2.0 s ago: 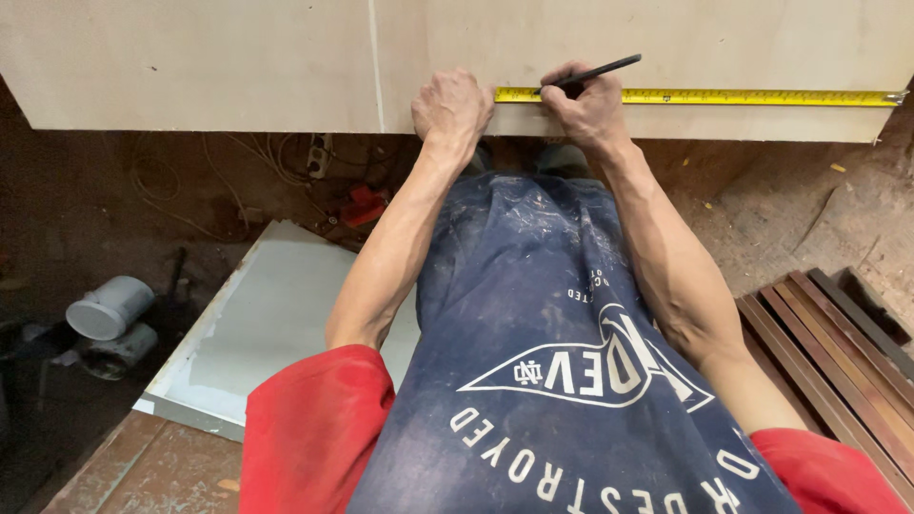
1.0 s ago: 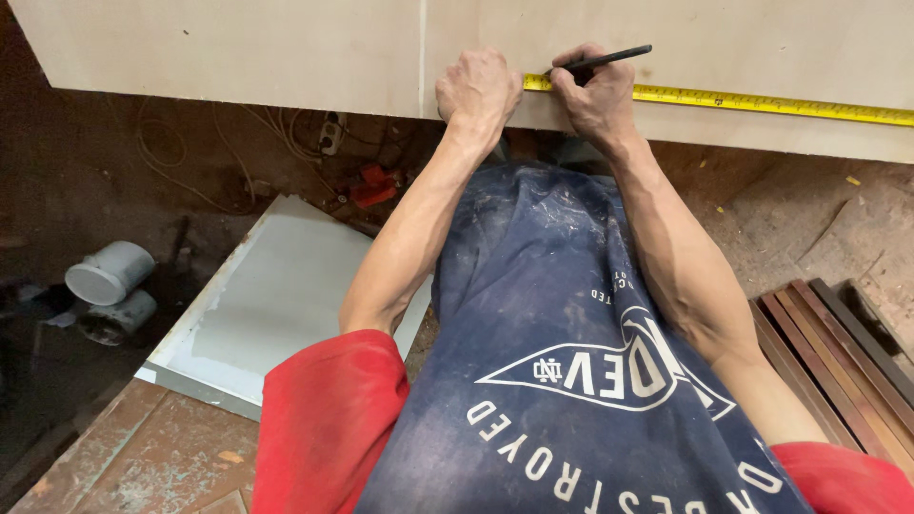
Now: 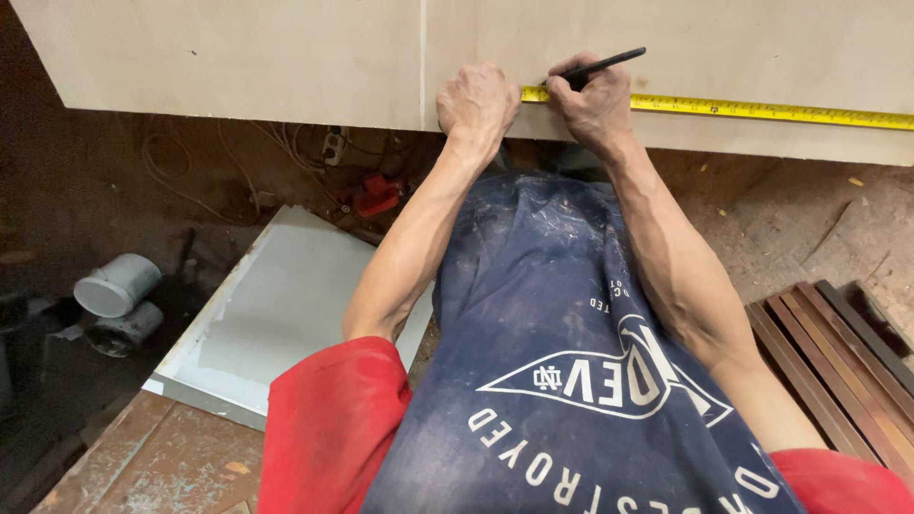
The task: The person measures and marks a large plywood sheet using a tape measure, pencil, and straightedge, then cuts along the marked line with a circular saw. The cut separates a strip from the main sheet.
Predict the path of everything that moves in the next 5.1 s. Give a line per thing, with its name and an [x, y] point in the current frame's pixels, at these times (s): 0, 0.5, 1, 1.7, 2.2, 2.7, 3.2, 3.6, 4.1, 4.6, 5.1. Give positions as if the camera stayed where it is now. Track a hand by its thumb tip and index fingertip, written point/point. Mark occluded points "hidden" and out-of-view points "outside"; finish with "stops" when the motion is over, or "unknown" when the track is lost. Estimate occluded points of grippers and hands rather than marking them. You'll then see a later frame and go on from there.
yellow and black tape measure: [700, 107] [712, 109] [720, 109] [721, 107] [703, 102] [717, 103] [715, 106] [710, 108] [713, 107] [710, 113] [702, 141]
black pencil: [597, 66] [592, 65] [592, 65] [616, 65] [597, 69] [604, 82] [606, 74] [593, 73] [591, 72] stops
left hand: [505, 86]/[491, 95] [505, 85]/[490, 93] [507, 84]/[491, 90] [508, 86]/[485, 94] [504, 85]/[478, 82] [507, 82]/[481, 86] [499, 82]/[486, 82] [501, 83]/[489, 89] [505, 85]/[489, 90] [512, 114]/[492, 116] [517, 149]/[496, 154]
right hand: [553, 79]/[552, 78] [551, 76]/[552, 75] [551, 72]/[553, 69] [570, 68]/[570, 65] [559, 75]/[560, 68] [565, 81]/[566, 75] [563, 78]/[565, 70] [552, 82]/[555, 74] [552, 80]/[554, 77] [552, 77]/[555, 74] [552, 73]/[554, 69]

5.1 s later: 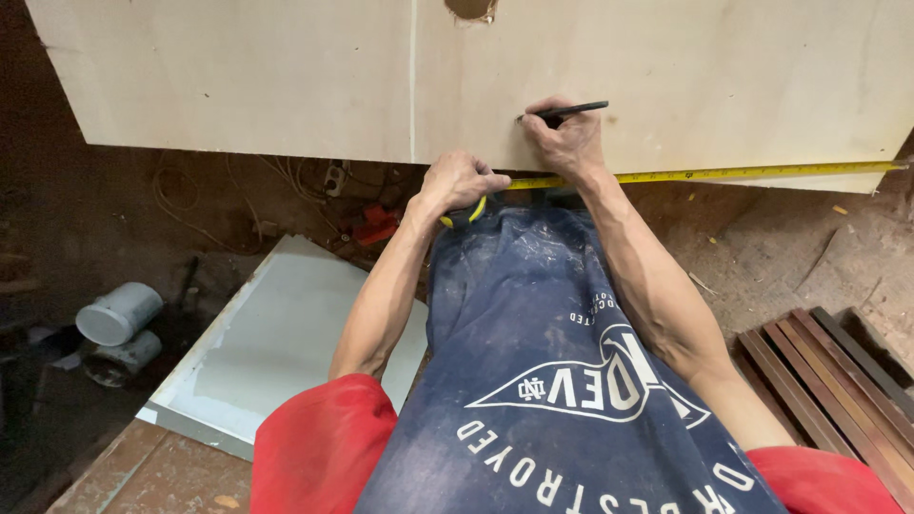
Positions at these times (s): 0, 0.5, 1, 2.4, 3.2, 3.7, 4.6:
yellow and black tape measure: [671, 176] outside outside outside outside outside outside
black pencil: [566, 110] [693, 14] outside outside outside outside outside
left hand: [504, 184]/[485, 189] [504, 46]/[488, 69] outside outside outside outside outside
right hand: [533, 117]/[534, 114] [661, 26]/[629, 49] outside outside outside outside outside

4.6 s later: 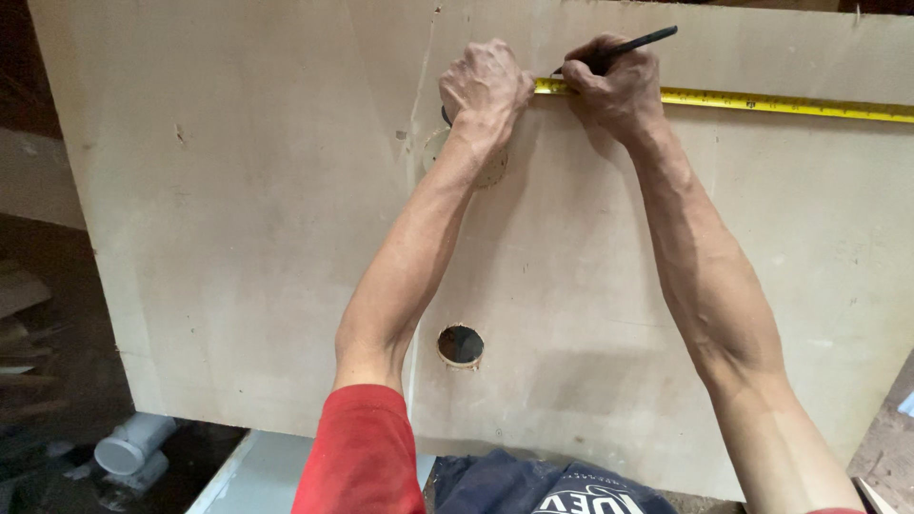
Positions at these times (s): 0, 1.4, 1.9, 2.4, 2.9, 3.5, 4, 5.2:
yellow and black tape measure: [707, 99] [541, 316] [682, 325] [804, 325] stops
black pencil: [617, 50] [711, 99] [753, 333] [871, 422] outside outside outside outside
long dark wooden straightedge: hidden hidden hidden hidden hidden outside outside [891, 468]
left hand: [514, 71]/[502, 79] [585, 276]/[545, 249] [697, 269]/[643, 248] [843, 403]/[821, 405] outside outside outside [886, 483]/[837, 445]
right hand: [569, 65]/[571, 63] [660, 98]/[644, 117] [699, 337]/[703, 341] [858, 418]/[844, 427] outside outside outside outside

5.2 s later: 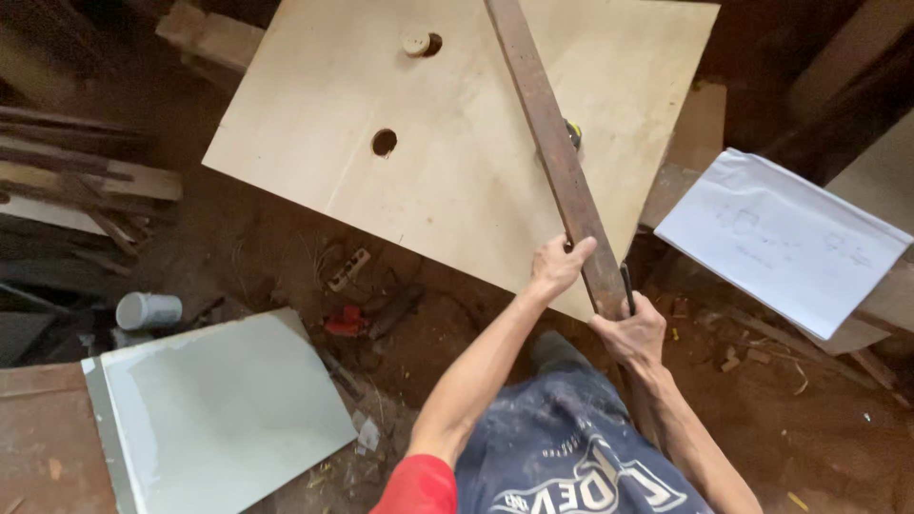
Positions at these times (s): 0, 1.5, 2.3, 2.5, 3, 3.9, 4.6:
black pencil: [628, 290] [402, 235] [377, 243] [379, 241] [374, 247] [380, 249] [382, 250]
long dark wooden straightedge: [568, 186] [390, 174] [366, 187] [371, 172] [359, 196] [364, 194] [372, 180]
left hand: [591, 240]/[578, 236] [429, 141]/[423, 100] [418, 135]/[415, 91] stops
right hand: [595, 306]/[619, 304] [385, 225]/[383, 243] [361, 229]/[364, 237] [360, 226]/[362, 233] [356, 233]/[351, 244] [362, 235]/[352, 248] [366, 235]/[360, 241]

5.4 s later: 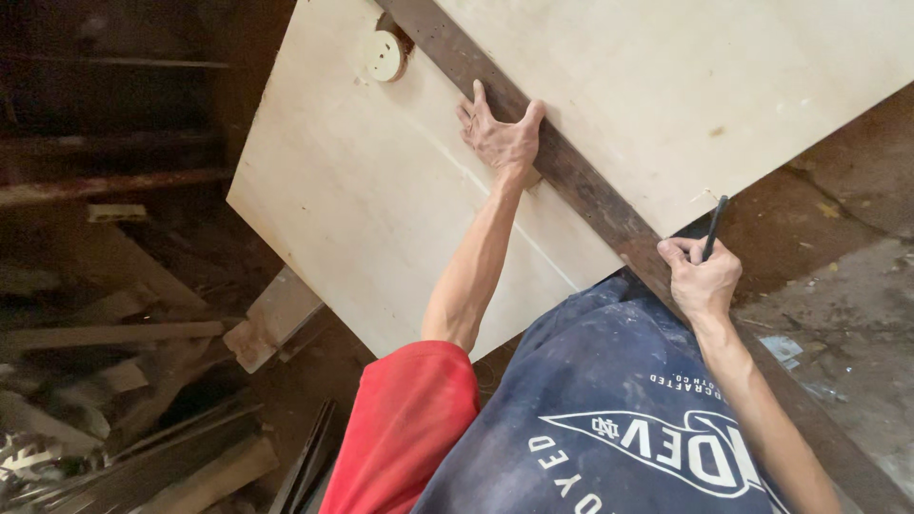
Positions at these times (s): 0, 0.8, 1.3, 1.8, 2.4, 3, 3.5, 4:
black pencil: [713, 228] [712, 230] [703, 235] [705, 231] [718, 187] [652, 178] [676, 225] [684, 175]
long dark wooden straightedge: [600, 204] [604, 212] [616, 231] [614, 224] [603, 215] [611, 219] [612, 220] [606, 211]
left hand: [539, 106]/[476, 82] [539, 106]/[475, 83] [530, 108]/[467, 81] [532, 107]/[469, 81] [548, 113]/[479, 81] [552, 153]/[486, 81] [550, 153]/[506, 100] [536, 136]/[481, 78]
right hand: [664, 244]/[676, 259] [665, 244]/[686, 266] [663, 252]/[673, 251] [664, 251]/[683, 269] [678, 184]/[683, 183] [635, 174]/[640, 168] [660, 216]/[658, 216] [667, 171]/[669, 167]

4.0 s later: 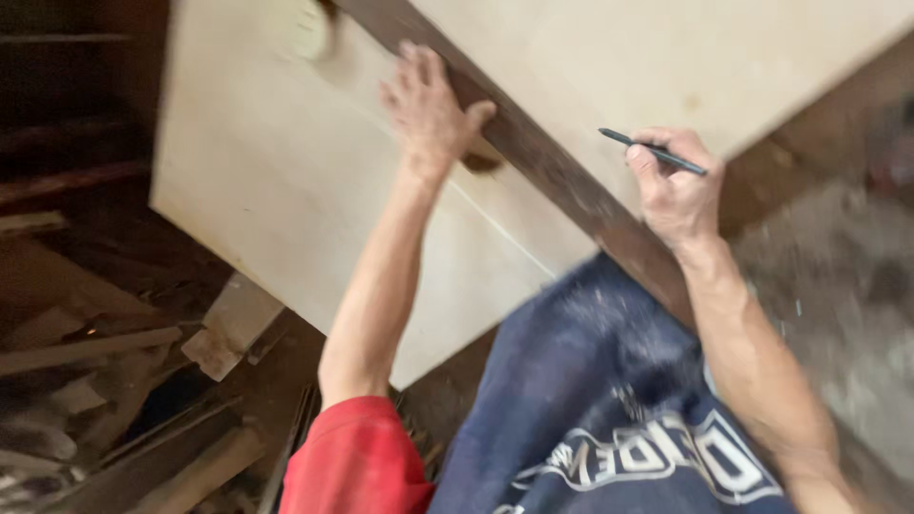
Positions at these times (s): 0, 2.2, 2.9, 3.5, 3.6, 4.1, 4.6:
black pencil: [653, 151] hidden [717, 246] [747, 236] [798, 222] outside hidden
long dark wooden straightedge: [571, 188] [576, 191] [596, 214] [588, 127] [623, 108] outside hidden
left hand: [491, 110]/[423, 46] [481, 100]/[429, 25] [469, 89]/outside [557, 82]/[523, 85] [595, 63]/[559, 54] outside unknown
right hand: [636, 148]/[637, 142] [485, 65]/[481, 49] [696, 243]/[700, 242] [693, 224]/[744, 243] [727, 223]/[792, 232] outside unknown

